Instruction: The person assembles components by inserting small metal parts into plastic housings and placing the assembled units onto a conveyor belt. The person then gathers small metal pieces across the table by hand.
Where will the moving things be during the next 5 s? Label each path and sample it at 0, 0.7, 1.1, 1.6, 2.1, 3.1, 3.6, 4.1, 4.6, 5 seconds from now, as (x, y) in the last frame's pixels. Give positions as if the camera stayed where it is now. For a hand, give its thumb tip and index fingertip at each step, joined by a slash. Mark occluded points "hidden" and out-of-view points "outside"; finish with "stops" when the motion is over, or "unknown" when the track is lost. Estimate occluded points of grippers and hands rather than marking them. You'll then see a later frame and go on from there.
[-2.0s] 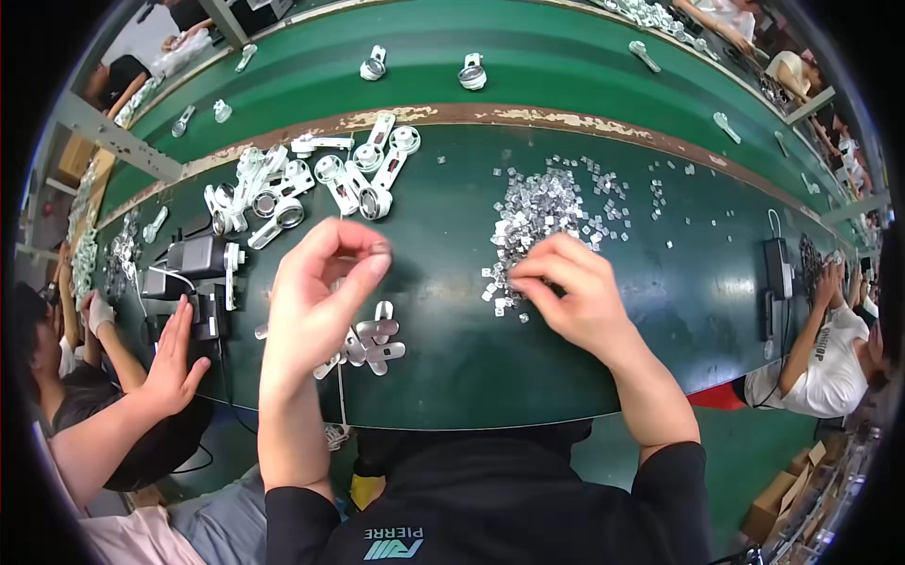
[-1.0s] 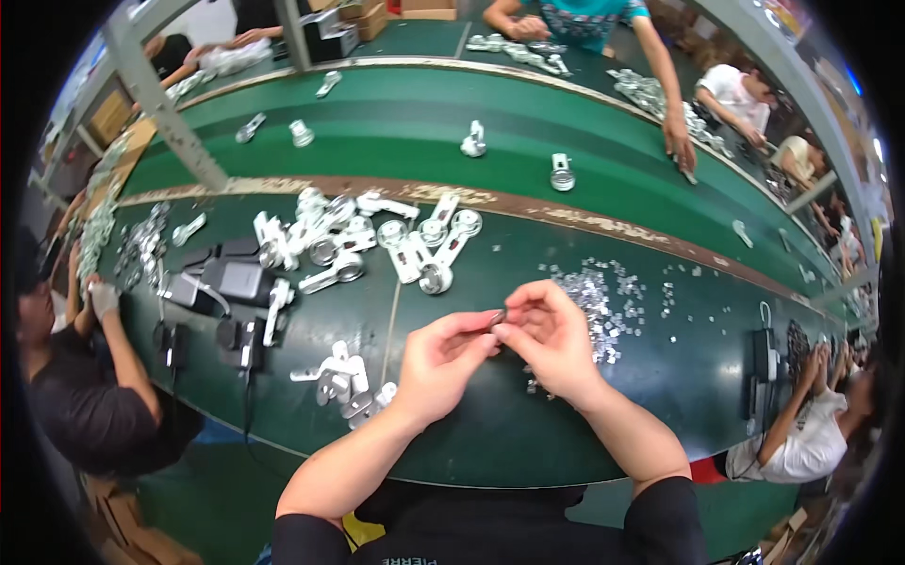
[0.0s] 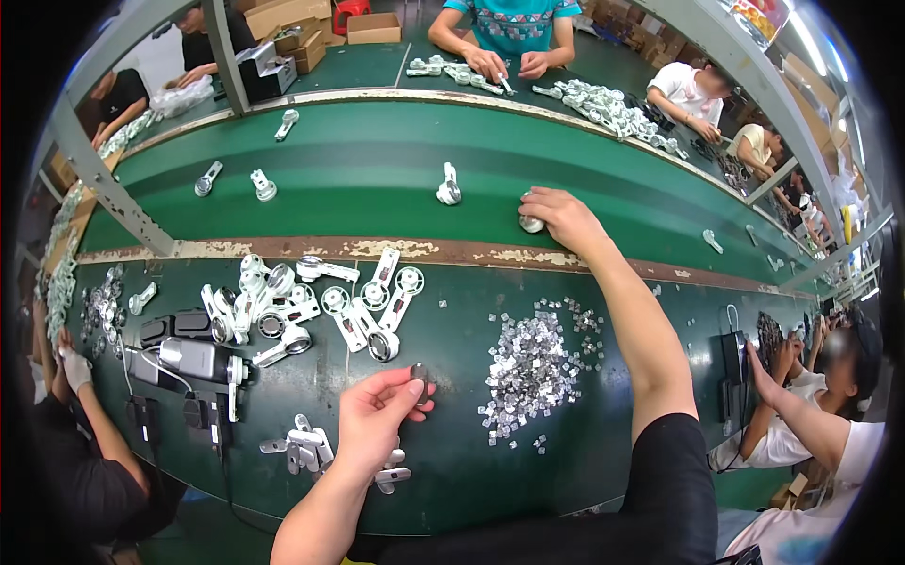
white plastic housing with round head: (530, 216) (429, 380) (436, 386) (443, 387) (566, 209) (621, 239) stops
white plastic housing with round head: (448, 184) (448, 184) (448, 184) (448, 184) (448, 184) (448, 184) (448, 184) (448, 184) (586, 202) (456, 312)
oblong metal plate: hidden hidden hidden hidden hidden (448, 368) (418, 368) (427, 376) (403, 366) (391, 361)
left hand: (415, 385)/(417, 371) (427, 384)/(439, 374) (428, 385)/(439, 377) (436, 385)/(427, 380) (379, 433)/(377, 423) (447, 390)/(438, 396) (393, 369)/(394, 384) (418, 389)/(418, 362) (402, 367)/(404, 357) (393, 364)/(387, 355)
right hand: (547, 213)/(524, 206) (440, 369)/(431, 322) (437, 375)/(427, 329) (443, 370)/(439, 312) (576, 211)/(567, 184) (512, 378)/(509, 360) (433, 373)/(431, 364) (432, 384)/(438, 341) (569, 217)/(590, 197) (457, 313)/(443, 271)

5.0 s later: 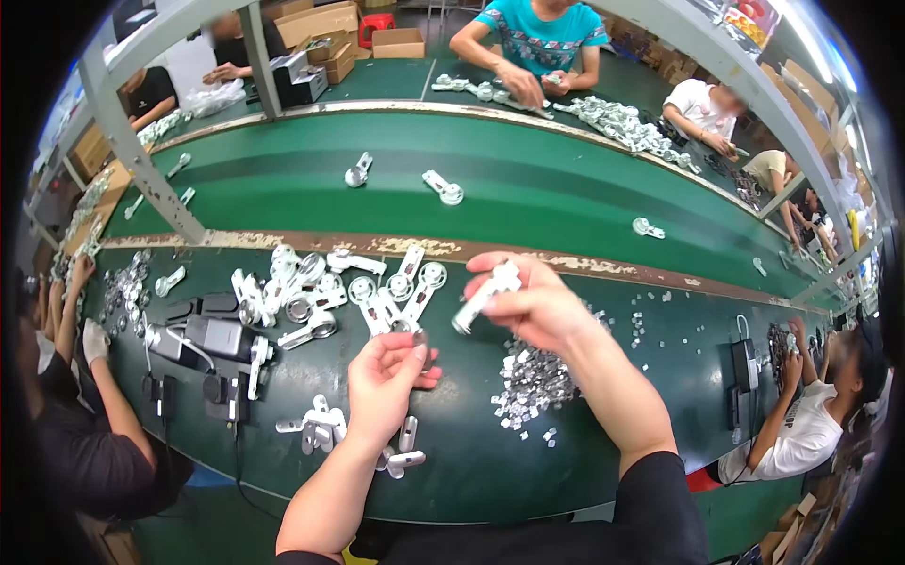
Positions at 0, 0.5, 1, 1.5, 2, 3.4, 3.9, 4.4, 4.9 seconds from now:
white plastic housing with round head: (485, 297) (483, 342) (455, 342) (461, 349) (488, 359) (653, 235) stops
white plastic housing with round head: (443, 188) (443, 188) (443, 188) (443, 188) (443, 188) (443, 188) (443, 188) (585, 207) (481, 344)
oblong metal plate: (419, 346) (451, 355) (456, 356) hidden hidden hidden hidden hidden hidden
oblong metal plate: hidden hidden hidden hidden hidden (482, 395) (493, 388) (443, 359) (451, 358)
left hand: (420, 348)/(415, 340) (446, 357)/(445, 343) (445, 361)/(449, 346) (442, 367)/(445, 352) (453, 373)/(433, 370) (476, 398)/(476, 378) (489, 390)/(489, 367) (443, 365)/(443, 350) (448, 362)/(448, 348)
right hand: (485, 303)/(474, 265) (481, 349)/(483, 291) (460, 340)/(450, 295) (457, 344)/(443, 307) (448, 359)/(450, 307) (531, 426)/(533, 420) (503, 379)/(495, 365) (576, 213)/(600, 200) (472, 350)/(477, 288)

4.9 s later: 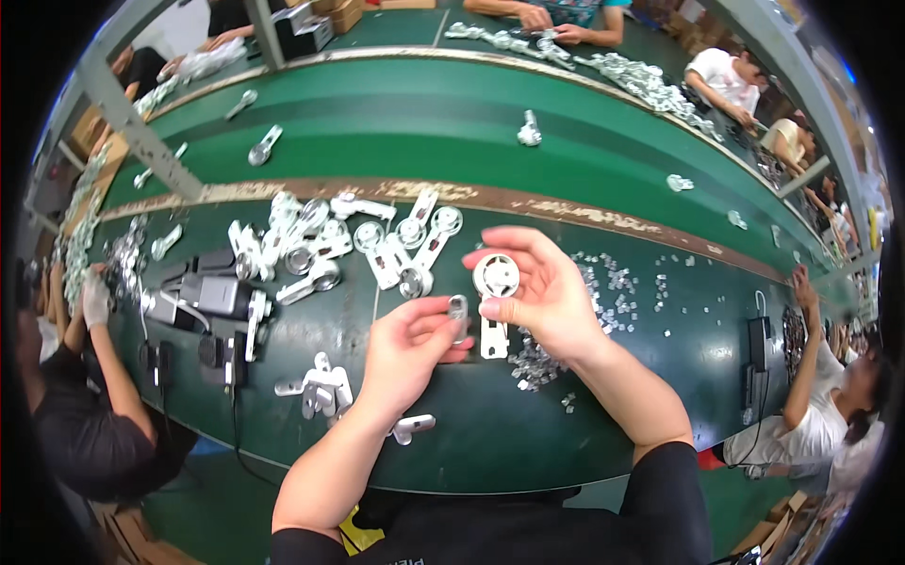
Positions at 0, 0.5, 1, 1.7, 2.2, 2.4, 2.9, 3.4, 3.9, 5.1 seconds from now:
white plastic housing with round head: (495, 299) (477, 299) (478, 308) (475, 317) (591, 171) (644, 164) (712, 204) stops
white plastic housing with round head: (529, 129) (529, 129) (529, 129) (529, 129) (529, 129) (529, 129) (529, 129) (529, 129) (529, 129) (653, 160)
pile of oblong metal plates: (321, 387) (321, 387) (321, 387) (321, 387) (321, 387) (327, 391) (415, 364) (429, 361) (455, 377) (455, 377)
left hand: (454, 320)/(454, 304) (456, 325)/(463, 308) (456, 329)/(469, 318) (482, 345)/(467, 351) (450, 351)/(385, 271) (374, 435)/(306, 349) (450, 375)/(437, 323) (455, 389)/(466, 352) (436, 372)/(441, 352) (464, 333)/(462, 319)
right hand: (482, 307)/(487, 237) (467, 310)/(469, 256) (471, 316)/(471, 268) (476, 324)/(466, 263) (590, 175)/(603, 153) (643, 176)/(646, 155) (558, 300)/(557, 288) (545, 348)/(541, 342) (548, 336)/(545, 327) (642, 162)/(656, 164)

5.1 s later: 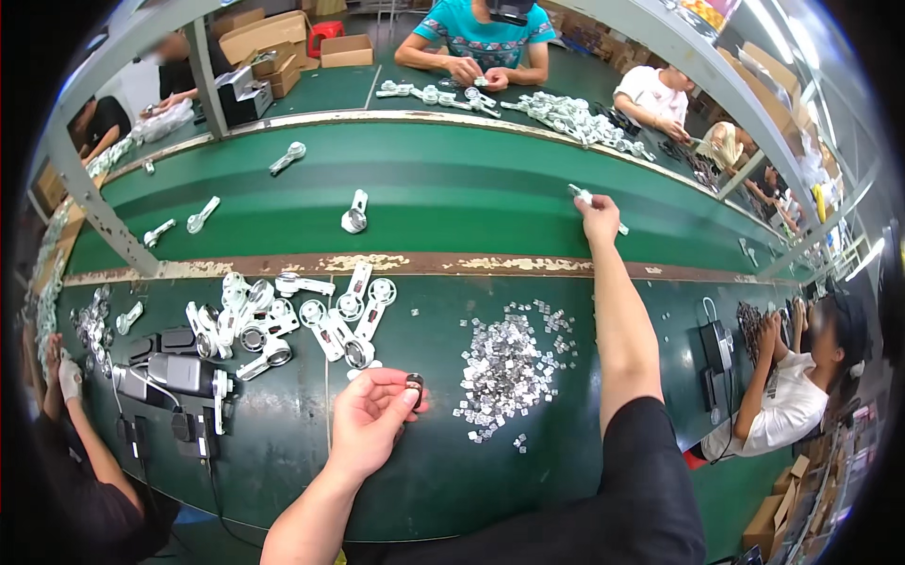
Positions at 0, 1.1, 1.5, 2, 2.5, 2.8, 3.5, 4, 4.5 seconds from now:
white plastic housing with round head: (581, 196) (429, 374) (448, 388) (446, 369) (567, 213) (644, 229) stops
white plastic housing with round head: (355, 212) (355, 212) (355, 212) (355, 212) (355, 212) (355, 212) (355, 212) (355, 212) (498, 220)
left hand: (410, 393)/(407, 381) (411, 394)/(421, 382) (406, 413)/(444, 412) (421, 408)/(396, 369) (385, 404)/(381, 382) (392, 408)/(393, 395) (403, 377)/(409, 368) (405, 392)/(405, 371) (401, 387)/(402, 374)
right hand: (572, 199)/(586, 198) (426, 381)/(413, 334) (428, 397)/(411, 336) (441, 371)/(441, 321) (552, 218)/(556, 193) (466, 403)/(465, 391) (439, 381)/(431, 378) (411, 384)/(412, 363) (505, 215)/(487, 211)

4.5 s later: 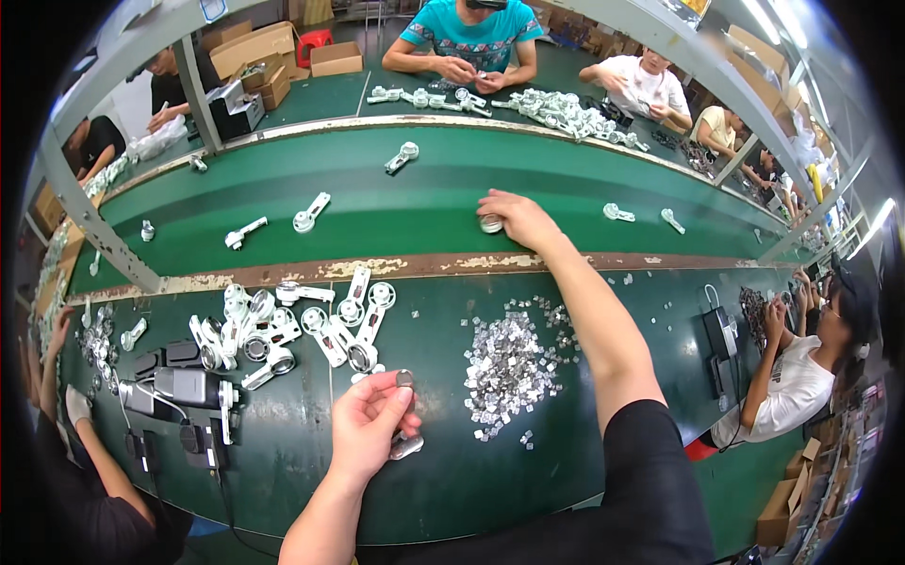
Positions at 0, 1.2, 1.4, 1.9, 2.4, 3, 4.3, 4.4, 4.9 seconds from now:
white plastic housing with round head: (491, 219) (411, 368) (411, 366) (418, 372) (456, 315) (572, 245) stops
left hand: (402, 391)/(402, 378) (399, 384)/(412, 375) (400, 386)/(411, 377) (383, 392)/(410, 393) (383, 389)/(360, 356) (358, 400)/(358, 384) (414, 398)/(403, 377) (417, 399)/(408, 379) (427, 403)/(421, 381)
right hand: (498, 214)/(480, 211) (407, 374)/(399, 330) (408, 372)/(398, 329) (402, 378)/(391, 318) (433, 312)/(437, 278) (527, 235)/(526, 205) (444, 383)/(431, 374) (439, 383)/(429, 377) (429, 390)/(435, 363)

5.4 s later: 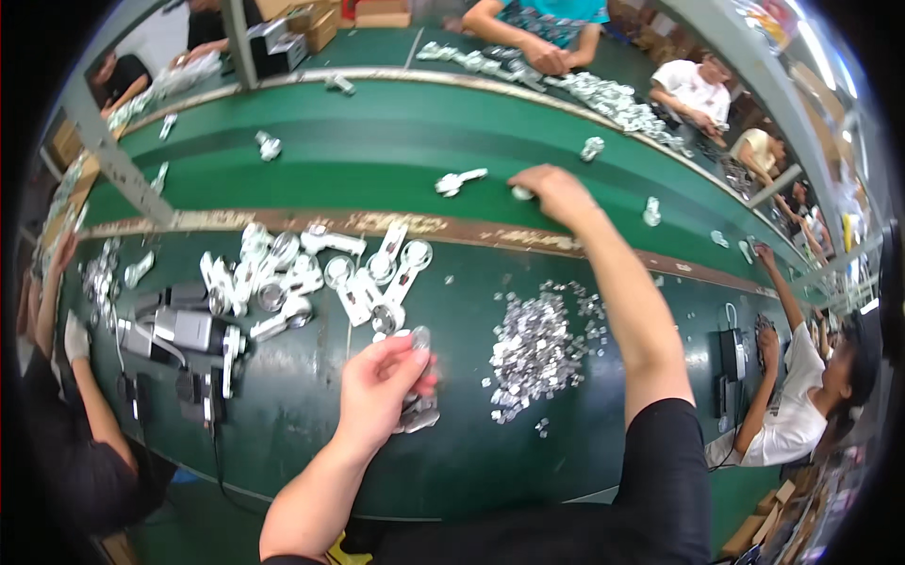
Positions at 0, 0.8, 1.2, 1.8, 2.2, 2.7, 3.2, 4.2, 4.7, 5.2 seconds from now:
white plastic housing with round head: (523, 189) (452, 337) (452, 339) (471, 339) (479, 338) (582, 190) (650, 210) stops
white plastic housing with round head: (458, 181) (458, 181) (458, 181) (458, 181) (458, 181) (458, 181) (458, 181) (590, 211) (599, 190) (492, 353)
oblong metal plate: (420, 346) (447, 358) (446, 361) hidden hidden hidden hidden hidden hidden hidden
oblong metal plate: hidden hidden hidden hidden hidden hidden (410, 336) (394, 321) (392, 347) (424, 362)
left hand: (422, 354)/(421, 340) (439, 359)/(450, 348) (436, 362)/(446, 348) (433, 363)/(465, 369) (452, 365)/(447, 348) (395, 345)/(387, 334) (406, 348)/(405, 330) (398, 345)/(395, 332) (397, 348)/(392, 340) (416, 364)/(423, 355)
right hand: (547, 188)/(521, 175) (448, 346)/(448, 295) (448, 347)/(449, 295) (466, 344)/(460, 277) (480, 335)/(487, 290) (580, 193)/(582, 165) (493, 376)/(490, 370) (593, 197)/(596, 190) (605, 203)/(594, 193) (459, 364)/(462, 298)

